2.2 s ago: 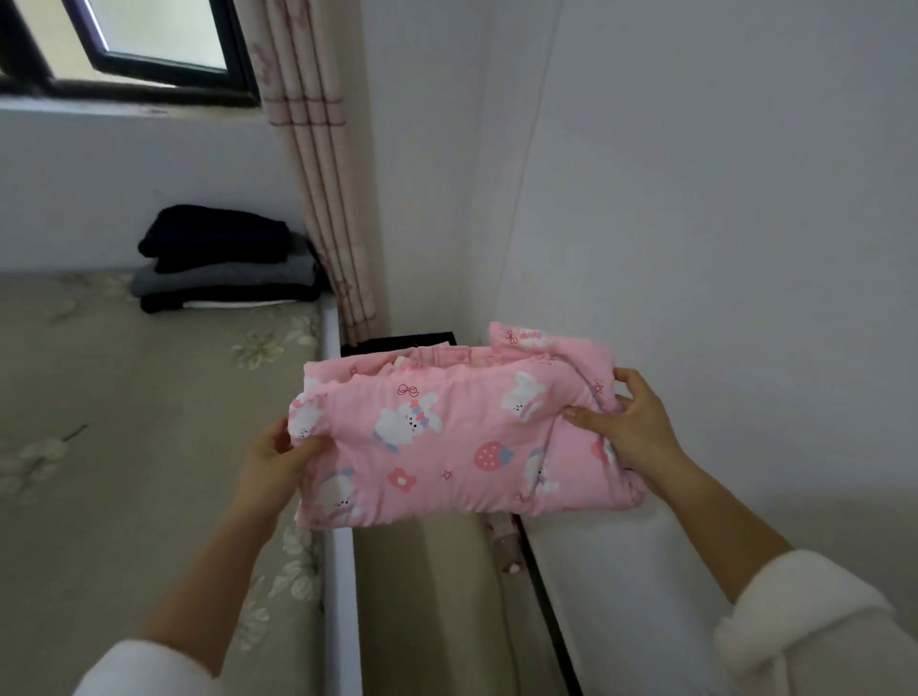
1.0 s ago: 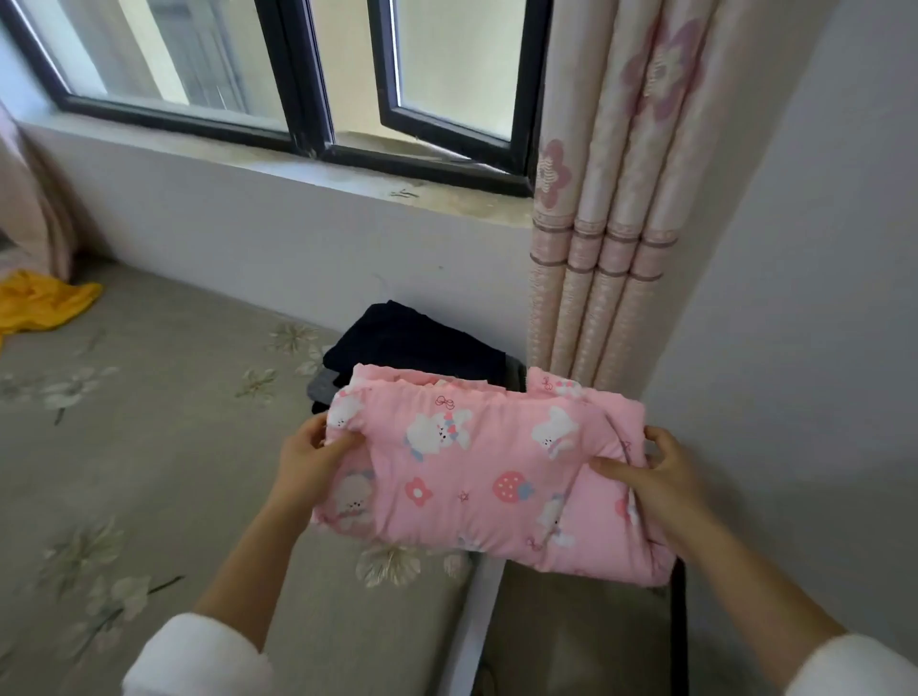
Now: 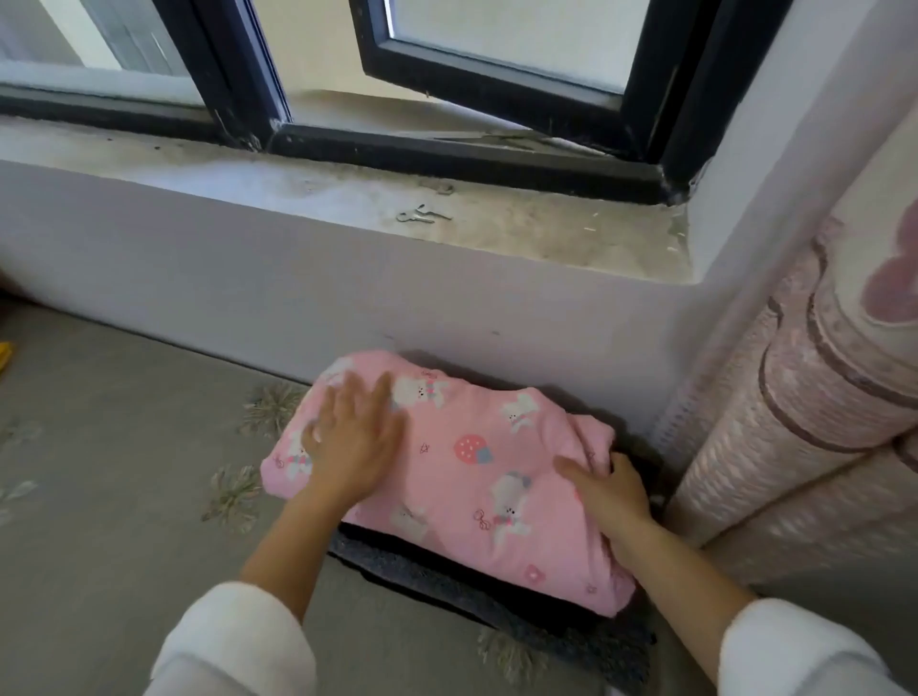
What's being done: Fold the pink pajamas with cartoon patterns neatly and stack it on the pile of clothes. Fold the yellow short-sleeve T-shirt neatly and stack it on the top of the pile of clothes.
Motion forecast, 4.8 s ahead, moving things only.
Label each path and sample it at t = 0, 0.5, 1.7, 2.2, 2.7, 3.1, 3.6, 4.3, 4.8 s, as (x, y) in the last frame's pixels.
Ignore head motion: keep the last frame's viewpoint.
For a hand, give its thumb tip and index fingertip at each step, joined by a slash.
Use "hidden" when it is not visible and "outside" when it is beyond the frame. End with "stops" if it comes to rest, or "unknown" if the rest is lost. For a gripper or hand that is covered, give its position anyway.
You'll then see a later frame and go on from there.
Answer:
pink cartoon-print pajamas: (456, 474) (452, 482) (448, 659) (448, 659) hidden hidden hidden hidden hidden
left hand: (397, 411)/(381, 370) (438, 437)/(415, 397) outside unknown
right hand: (557, 458)/(594, 455) (505, 493)/(505, 446) outside unknown

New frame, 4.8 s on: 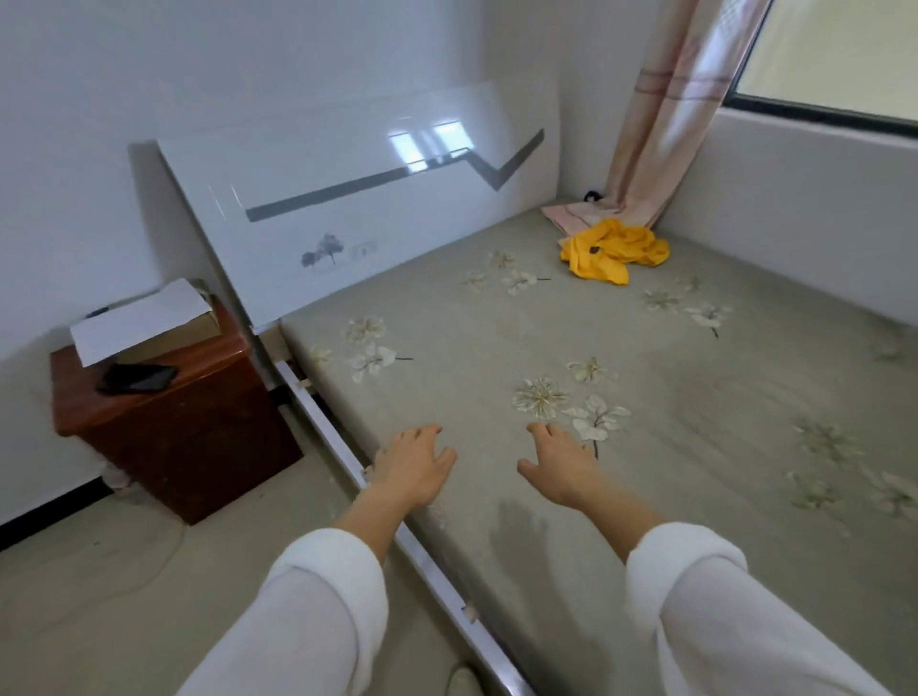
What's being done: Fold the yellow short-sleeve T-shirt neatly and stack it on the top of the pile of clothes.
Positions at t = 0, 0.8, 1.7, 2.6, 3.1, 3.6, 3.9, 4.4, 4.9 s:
yellow short-sleeve T-shirt: (611, 248) (611, 248) (611, 248) (595, 264) (572, 265) (563, 287) (510, 306) (458, 362) (454, 381)
left hand: (449, 444)/(437, 423) (410, 290)/(411, 288) (504, 299)/(507, 288) (523, 287)/(524, 278) (524, 288)/(524, 277) (500, 321)/(509, 311) (468, 342)/(475, 323) (420, 401)/(413, 403) (436, 372)/(436, 355)
right hand: (517, 458)/(529, 427) (455, 303)/(474, 300) (499, 326)/(518, 320) (562, 275)/(580, 268) (537, 297)/(540, 303) (524, 322)/(530, 321) (456, 351)/(457, 357) (458, 419)/(463, 431) (435, 397)/(455, 400)

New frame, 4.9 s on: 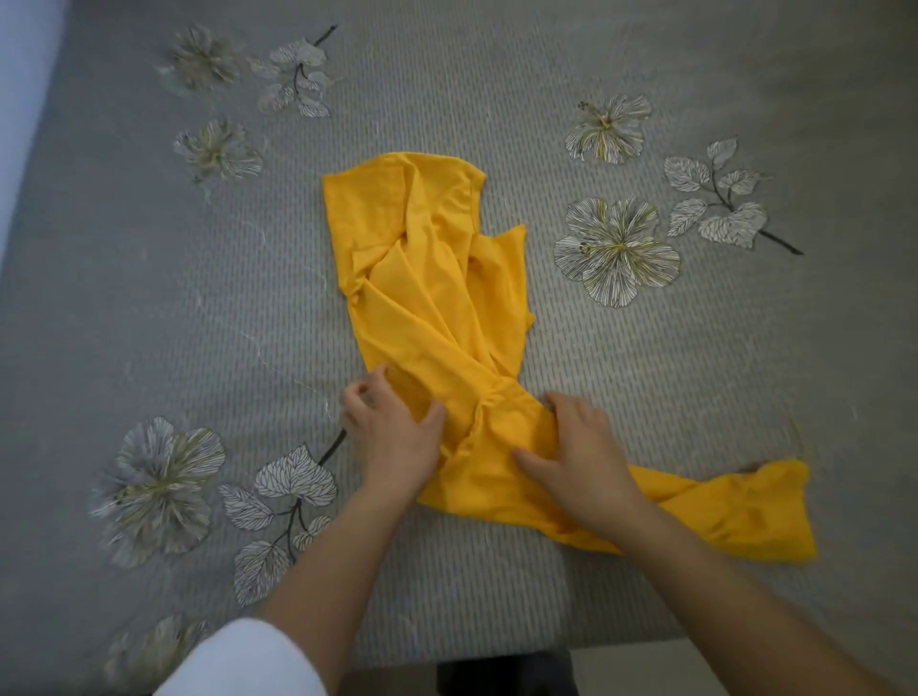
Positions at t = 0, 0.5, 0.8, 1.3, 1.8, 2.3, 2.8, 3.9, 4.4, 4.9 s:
yellow short-sleeve T-shirt: (459, 366) (401, 410) (381, 434) (357, 452) (460, 410) (483, 405) (484, 419) hidden hidden outside
left hand: (439, 398)/(384, 365) (271, 503)/(286, 475) (209, 490)/(216, 482) (204, 533)/(207, 537) (448, 487)/(452, 478) (466, 594)/(491, 573) (365, 371)/(392, 381) unknown
right hand: (516, 446)/(533, 404) (520, 590)/(502, 547) (497, 602)/(528, 599) (483, 563)/(486, 544) (600, 341)/(576, 306) (393, 424)/(440, 402) (446, 446)/(426, 479) unknown

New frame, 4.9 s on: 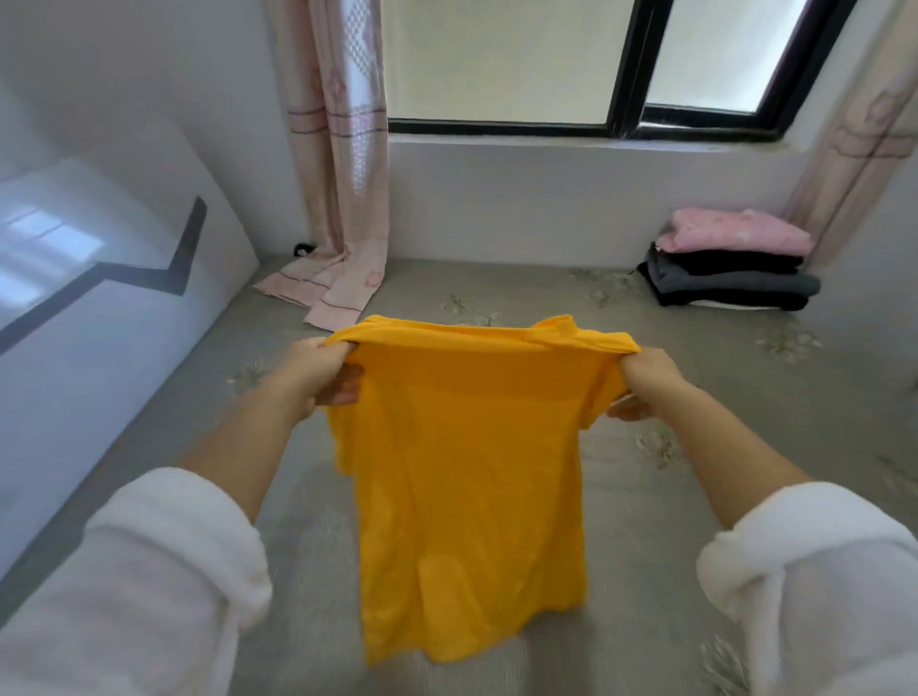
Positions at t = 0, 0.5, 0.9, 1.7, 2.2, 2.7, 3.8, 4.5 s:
yellow short-sleeve T-shirt: (473, 474) (468, 365) (467, 486) (468, 551) (479, 560) (475, 570) (470, 577) (465, 567)
left hand: (355, 340)/(356, 349) (324, 352)/(317, 360) (350, 573)/(340, 568) (490, 673)/(482, 650) outside outside outside (327, 630)/(277, 630)
right hand: (623, 360)/(609, 379) (644, 352)/(627, 321) (595, 543)/(587, 516) (631, 667)/(631, 679) (635, 626)/(650, 633) (644, 677)/(665, 671) (523, 695)/(524, 691) outside/(393, 628)

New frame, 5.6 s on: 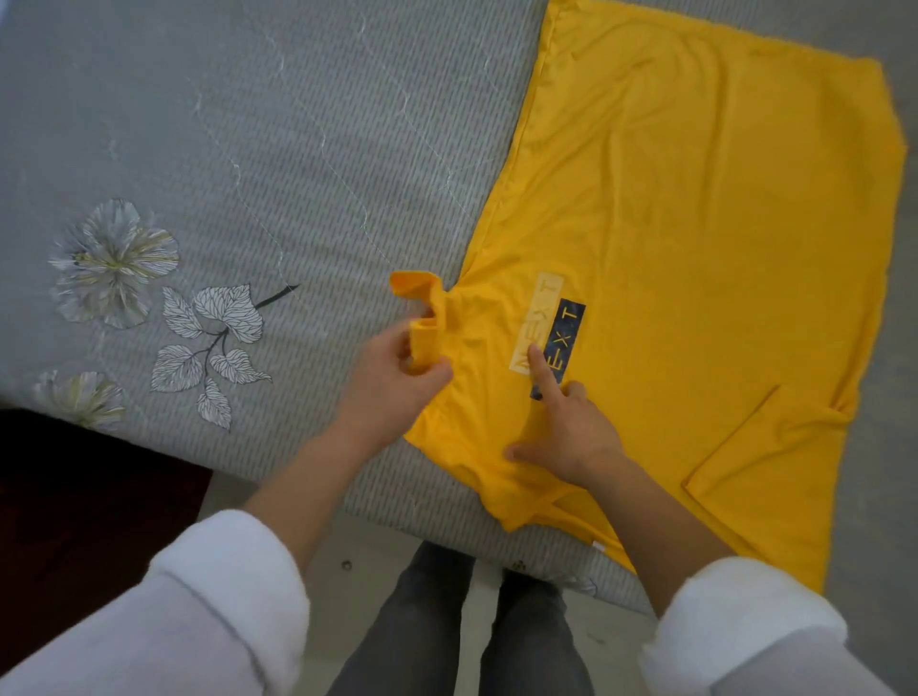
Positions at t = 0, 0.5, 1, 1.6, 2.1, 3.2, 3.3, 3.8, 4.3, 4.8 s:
yellow short-sleeve T-shirt: (671, 294) (685, 313) (672, 324) (678, 325) (698, 452) (640, 315) (632, 310) (657, 288) (694, 321) (675, 314)
left hand: (454, 360)/(446, 348) (478, 521)/(505, 447) (485, 494)/(530, 450) (495, 497)/(512, 456) (527, 552)/(518, 587) (535, 179)/(511, 164) (529, 158)/(510, 146) (776, 468)/(774, 417) (834, 516)/(803, 487) (842, 517)/(830, 498)
right hand: (501, 449)/(538, 341) (670, 527)/(685, 476) (712, 587)/(708, 508) (723, 553)/(708, 514) (814, 651)/(835, 683) (801, 263)/(839, 246) (853, 246)/(854, 241) (832, 334)/(856, 337) (908, 348)/outside (860, 298)/(872, 304)

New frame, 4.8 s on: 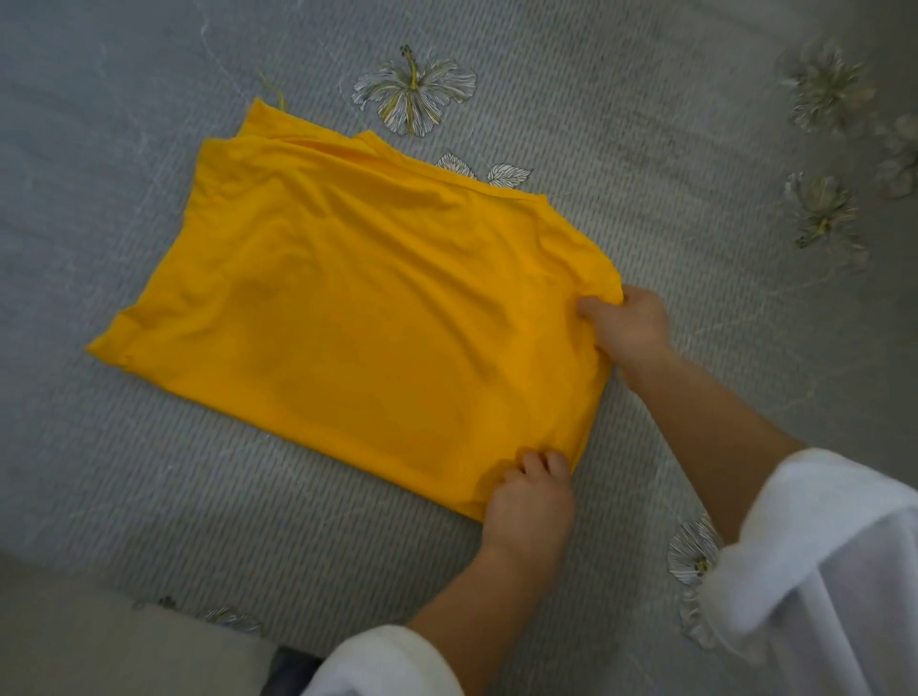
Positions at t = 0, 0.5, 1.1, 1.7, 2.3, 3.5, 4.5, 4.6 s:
yellow short-sleeve T-shirt: (380, 309) (290, 282) (258, 267) (273, 335) (286, 367) (326, 565) hidden hidden
left hand: (541, 539)/(537, 517) (289, 372)/(304, 361) (87, 350)/(99, 353) (104, 367)/(92, 364) (187, 339)/(161, 310) outside/(38, 401) unknown
right hand: (576, 302)/(586, 309) (439, 173)/(479, 137) (364, 169)/(397, 139) (410, 358)/(437, 358) (289, 300)/(259, 233) (565, 626)/(559, 584) unknown

